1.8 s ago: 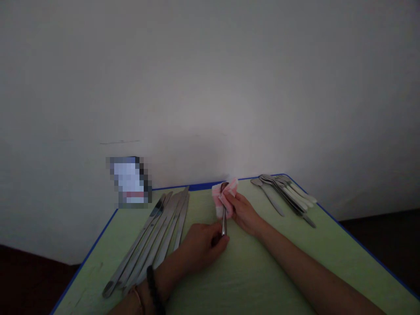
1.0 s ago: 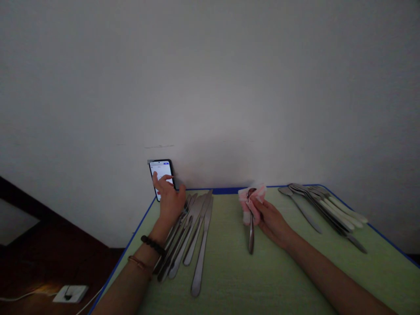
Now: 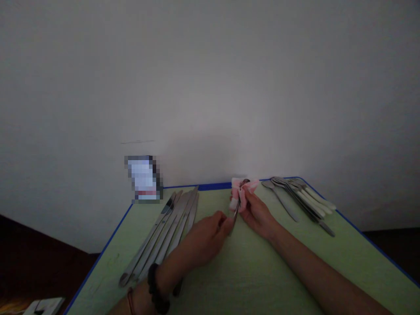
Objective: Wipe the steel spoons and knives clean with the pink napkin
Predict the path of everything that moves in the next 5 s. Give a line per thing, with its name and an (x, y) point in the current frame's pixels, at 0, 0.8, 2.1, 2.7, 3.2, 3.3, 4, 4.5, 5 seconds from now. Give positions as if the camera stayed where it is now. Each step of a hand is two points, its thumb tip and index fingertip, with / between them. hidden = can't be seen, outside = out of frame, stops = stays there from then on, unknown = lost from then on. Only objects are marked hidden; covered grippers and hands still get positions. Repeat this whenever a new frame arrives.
pink napkin: (241, 193) (245, 191) (238, 193) (239, 196) (239, 198) (239, 197) (234, 201) (238, 198) (239, 200)
steel spoon: (238, 206) (232, 210) (227, 214) (232, 217) (233, 218) (233, 218) (232, 212) (234, 212) (237, 207)
left hand: (228, 218)/(225, 227) (229, 227)/(234, 225) (227, 222)/(223, 239) (232, 230)/(226, 244) (233, 233)/(226, 247) (234, 233)/(226, 248) (232, 228)/(230, 243) stops
right hand: (242, 185)/(238, 187) (241, 189)/(242, 188) (246, 186)/(240, 186) (238, 190)/(237, 191) (238, 194)/(237, 190) (238, 193)/(236, 192) (239, 190)/(229, 200) (243, 188)/(232, 194) (242, 187)/(235, 196)

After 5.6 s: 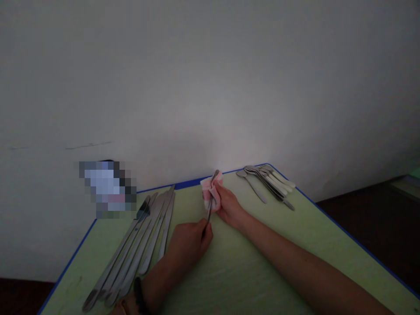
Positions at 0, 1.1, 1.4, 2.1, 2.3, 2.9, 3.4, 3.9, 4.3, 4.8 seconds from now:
left hand: (207, 225)/(205, 234) (208, 218)/(211, 234) (209, 220)/(207, 236) (211, 222)/(208, 230) (208, 222)/(205, 229) (208, 222)/(207, 229) (204, 220)/(205, 225) (203, 218)/(205, 228) (209, 225)/(202, 240) (211, 225)/(207, 239)
right hand: (213, 180)/(207, 188) (211, 182)/(207, 191) (212, 180)/(205, 189) (215, 179)/(207, 191) (211, 181)/(206, 194) (213, 180)/(208, 190) (207, 189)/(200, 195) (207, 190)/(200, 199) (217, 175)/(209, 185) (216, 177)/(208, 189)

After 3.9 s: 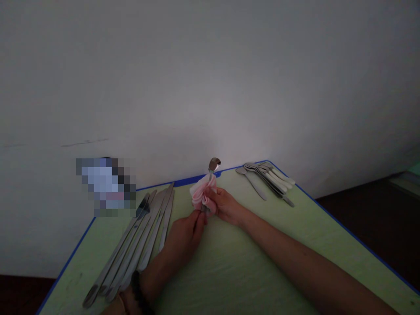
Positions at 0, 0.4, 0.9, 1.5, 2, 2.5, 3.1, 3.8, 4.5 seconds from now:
pink napkin: (203, 192) (214, 189) (213, 189) (206, 193) (202, 193) (200, 195) (199, 195) (204, 195) (211, 185)
steel spoon: (207, 192) (213, 200) (213, 197) (208, 194) (205, 192) (203, 190) (201, 188) (207, 197) (208, 206)
left hand: (203, 215)/(204, 225) (208, 222)/(202, 237) (210, 222)/(207, 236) (208, 216)/(207, 227) (204, 212)/(207, 224) (204, 213)/(205, 226) (205, 212)/(208, 225) (209, 222)/(206, 237) (207, 223)/(199, 238)
right hand: (206, 187)/(200, 196) (217, 172)/(208, 182) (215, 174)/(208, 186) (208, 182)/(202, 194) (202, 195)/(199, 196) (201, 202)/(197, 203) (202, 199)/(198, 206) (203, 190)/(198, 198) (213, 175)/(207, 178)

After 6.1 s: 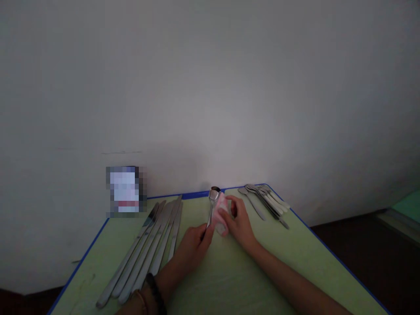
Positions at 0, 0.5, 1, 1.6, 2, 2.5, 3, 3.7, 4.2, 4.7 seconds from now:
pink napkin: (221, 215) (214, 221) stops
steel spoon: (211, 209) (218, 219) (250, 199) (251, 195) (251, 196) (258, 203) stops
left hand: (213, 225)/(208, 241) (217, 236)/(214, 249) (216, 235)/(217, 237) (212, 236)/(218, 232) (212, 237)/(218, 234) stops
right hand: (221, 207)/(224, 198) (213, 226)/(210, 231) (252, 204)/(248, 211) (254, 201)/(252, 199) (255, 203)/(250, 203) (252, 203)/(253, 201) (267, 197)/(266, 191) (263, 197)/(265, 191) (251, 222)/(253, 204) (274, 208)/(278, 200)

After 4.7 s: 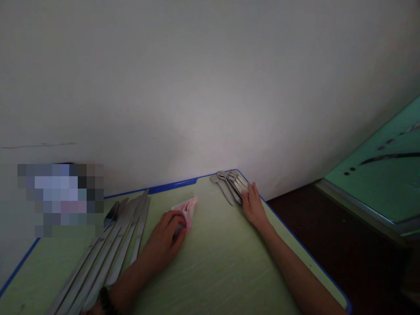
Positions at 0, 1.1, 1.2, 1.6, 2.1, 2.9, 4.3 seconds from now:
pink napkin: (186, 212) (186, 212) (186, 212) (178, 216) (174, 208) stops
steel table knife: (138, 238) (138, 238) (138, 238) (138, 238) (131, 250) (133, 249) (150, 228)
left hand: (183, 228)/(187, 226) (183, 229)/(187, 227) (183, 229)/(187, 226) (148, 214)/(149, 211) (133, 230)/(128, 236) (133, 243)/(132, 240) (147, 226)/(152, 228)
right hand: (242, 192)/(246, 183) (243, 193)/(241, 185) (236, 196)/(233, 187) (174, 222)/(169, 209) (168, 211)/(167, 200) (168, 211)/(166, 202) (185, 211)/(173, 203)

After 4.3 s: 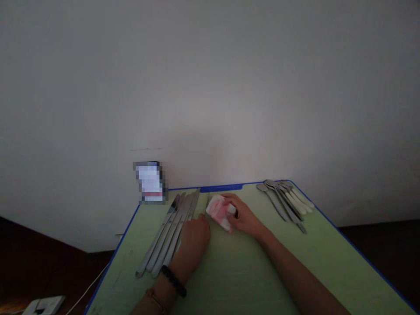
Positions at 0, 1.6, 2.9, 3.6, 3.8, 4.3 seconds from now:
pink napkin: (220, 211) (226, 200) (228, 196) (221, 205) (224, 199) (239, 196)
steel table knife: (204, 224) hidden (219, 221) (223, 229) (226, 224) (234, 225)
right hand: (233, 215)/(223, 206) (230, 193)/(229, 186) (235, 188)/(233, 185) (225, 199)/(221, 201) (229, 192)/(225, 193) (242, 188)/(240, 189)

